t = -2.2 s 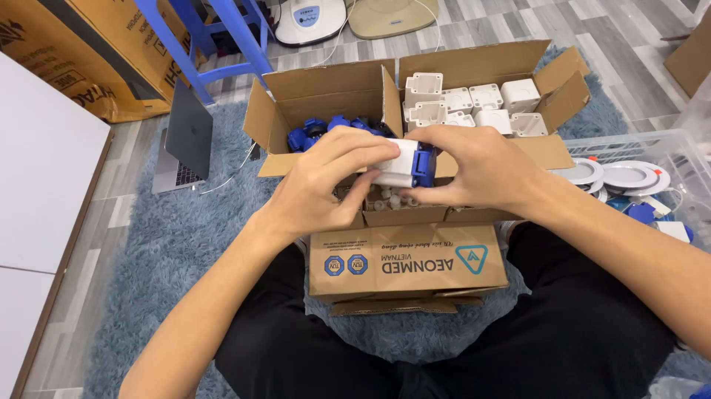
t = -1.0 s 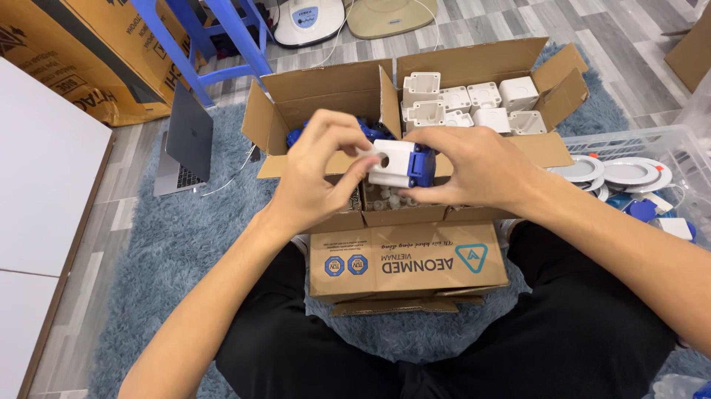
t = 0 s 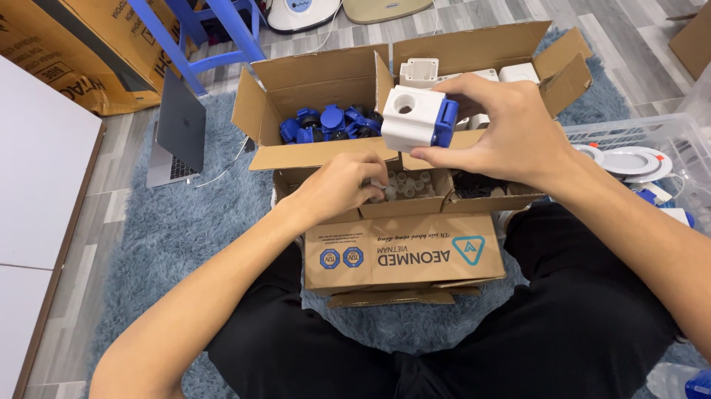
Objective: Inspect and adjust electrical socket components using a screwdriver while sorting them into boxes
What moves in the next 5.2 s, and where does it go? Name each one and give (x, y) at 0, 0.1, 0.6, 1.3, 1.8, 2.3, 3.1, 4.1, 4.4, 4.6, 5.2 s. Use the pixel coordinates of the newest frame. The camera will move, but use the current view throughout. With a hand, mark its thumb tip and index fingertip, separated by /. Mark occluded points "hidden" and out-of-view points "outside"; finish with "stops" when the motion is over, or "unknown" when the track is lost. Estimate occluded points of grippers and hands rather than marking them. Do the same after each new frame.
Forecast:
white socket box with blue cap: (419, 120) (419, 120) (418, 135) (404, 168) (395, 174) (392, 170) (376, 251) (377, 246) (378, 243) (378, 244) (382, 249)
orange-handled screwdriver: hidden hidden hidden hidden hidden hidden hidden hidden (668, 321) (546, 288) (489, 278)
left hand: (381, 195)/(381, 189) (382, 189)/(386, 180) (405, 177)/(394, 93) (405, 193)/(405, 143) (397, 206)/(384, 158) (393, 203)/(383, 154) (377, 275)/(371, 234) (387, 265)/(384, 230) (388, 257)/(386, 230) (385, 258)/(385, 232) (397, 262)/(390, 235)
right hand: (416, 157)/(428, 99) (417, 157)/(429, 99) (424, 173)/(425, 115) (695, 214)/(705, 202) (559, 361)/(557, 345) (585, 389)/(586, 375) (612, 376)/(614, 362) unknown

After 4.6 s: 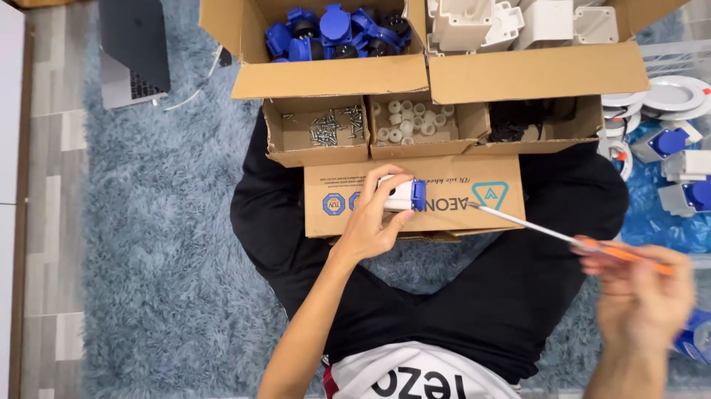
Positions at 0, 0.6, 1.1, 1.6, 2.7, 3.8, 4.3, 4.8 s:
white socket box with blue cap: (402, 195) (406, 200) (407, 200) (407, 200) (407, 200) (415, 210) stops
orange-handled screwdriver: (578, 243) (520, 231) (516, 231) (510, 229) (507, 230) (515, 232) (495, 222) (518, 232)
left hand: (411, 211)/(411, 180) (424, 217)/(417, 185) (425, 216)/(419, 186) (426, 216)/(420, 185) (425, 216)/(419, 185) (431, 226)/(423, 194) (437, 231)/(425, 197) (426, 225)/(420, 187)
right hand: (641, 267)/(640, 255) (571, 244)/(572, 237) (567, 242)/(566, 237) (561, 231)/(549, 231) (544, 241)/(539, 229) (556, 230)/(544, 226) (542, 202)/(544, 189) (550, 241)/(552, 224)

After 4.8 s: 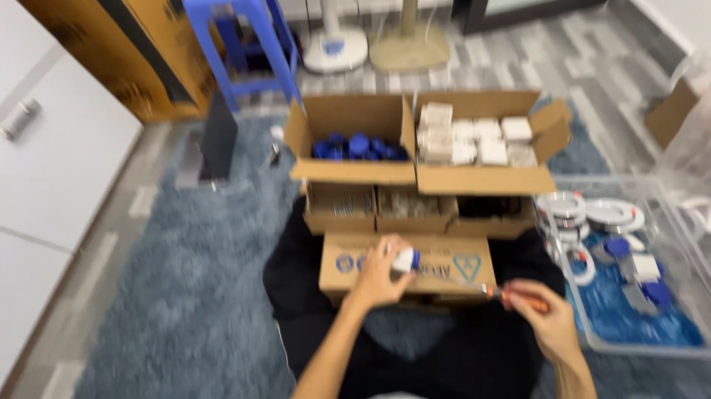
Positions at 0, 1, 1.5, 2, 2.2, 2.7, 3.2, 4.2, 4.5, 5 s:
orange-handled screwdriver: (487, 290) (484, 292) (486, 288) (488, 291) (486, 290) (486, 291) (486, 293) (488, 294) (492, 296) (501, 290)
left hand: (413, 272)/(408, 244) (414, 271)/(410, 247) (422, 275)/(418, 247) (420, 275)/(417, 247) (418, 275)/(415, 247) (415, 271)/(411, 246) (414, 271)/(410, 246) (413, 268)/(414, 250) (419, 271)/(418, 264) (373, 212)/(369, 211)
right hand: (511, 297)/(511, 285) (515, 287)/(506, 287) (508, 300)/(509, 285) (511, 304)/(514, 290) (508, 305)/(512, 287) (512, 304)/(512, 289) (511, 302)/(509, 290) (518, 314)/(520, 308) (523, 318)/(527, 311) (534, 313)/(536, 302)

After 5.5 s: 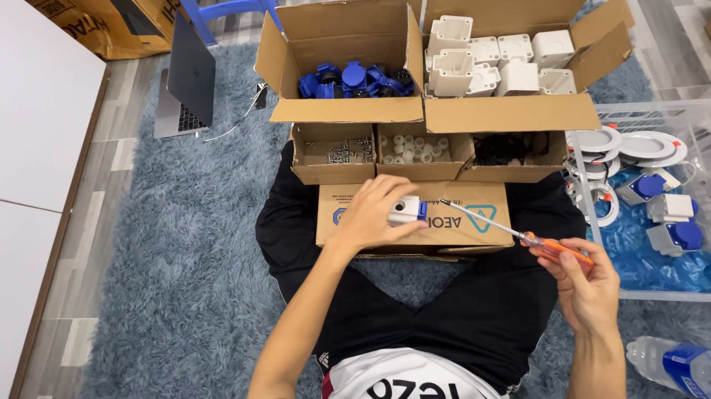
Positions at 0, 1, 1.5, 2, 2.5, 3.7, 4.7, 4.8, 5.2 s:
orange-handled screwdriver: (519, 235) (506, 239) (501, 240) (498, 241) (500, 243) stops
left hand: (424, 225)/(414, 189) (422, 238)/(419, 210) stops
right hand: (563, 255)/(562, 244) (554, 248)/(550, 240) (546, 245)/(542, 240) (544, 239)/(536, 246) (545, 242)/(539, 249) (533, 254)/(528, 243) (531, 258)/(531, 247) (528, 261)/(532, 246) (528, 254)/(522, 246)

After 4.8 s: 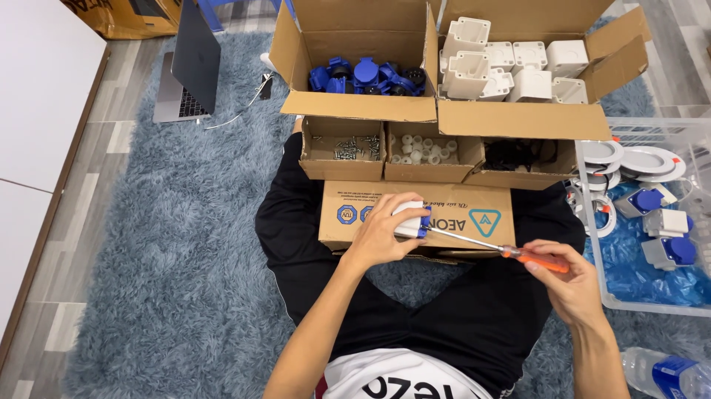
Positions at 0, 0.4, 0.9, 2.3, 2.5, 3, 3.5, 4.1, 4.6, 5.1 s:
right hand: (531, 267)/(535, 252) (530, 260)/(525, 252) (536, 251)/(520, 251) (537, 251)/(524, 249) (531, 262)/(529, 251) (533, 256)/(524, 252) (538, 254)/(526, 249) (534, 256)/(523, 248) (527, 269)/(531, 251) (531, 264)/(530, 250)

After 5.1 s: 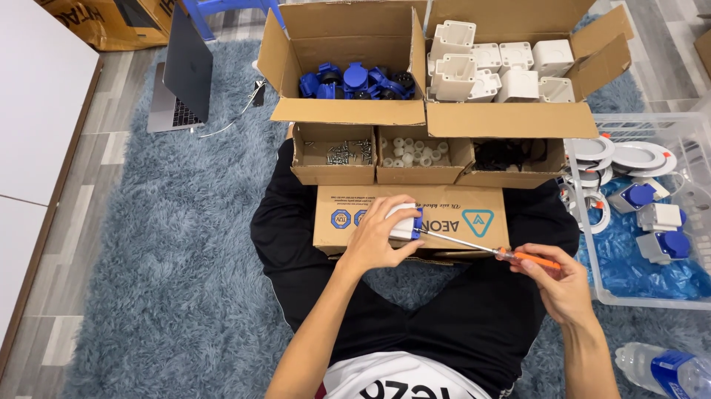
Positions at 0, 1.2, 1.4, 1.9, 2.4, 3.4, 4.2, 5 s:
orange-handled screwdriver: (494, 252) (498, 252) (499, 253) (510, 247) (513, 245) (511, 246) (495, 246) (494, 246)
left hand: (422, 243)/(419, 214) (417, 234)/(420, 217) (419, 233)/(419, 215) (404, 204)/(407, 199) (356, 153)/(347, 159) (423, 235)/(416, 206) (416, 231)/(418, 216) (418, 232)/(423, 217)
right hand: (525, 264)/(524, 250) (529, 270)/(529, 261) (532, 271)/(532, 262) (541, 269)/(542, 259) (543, 271)/(546, 257) (560, 259)/(554, 250) (541, 257)/(535, 249) (528, 258)/(521, 248)

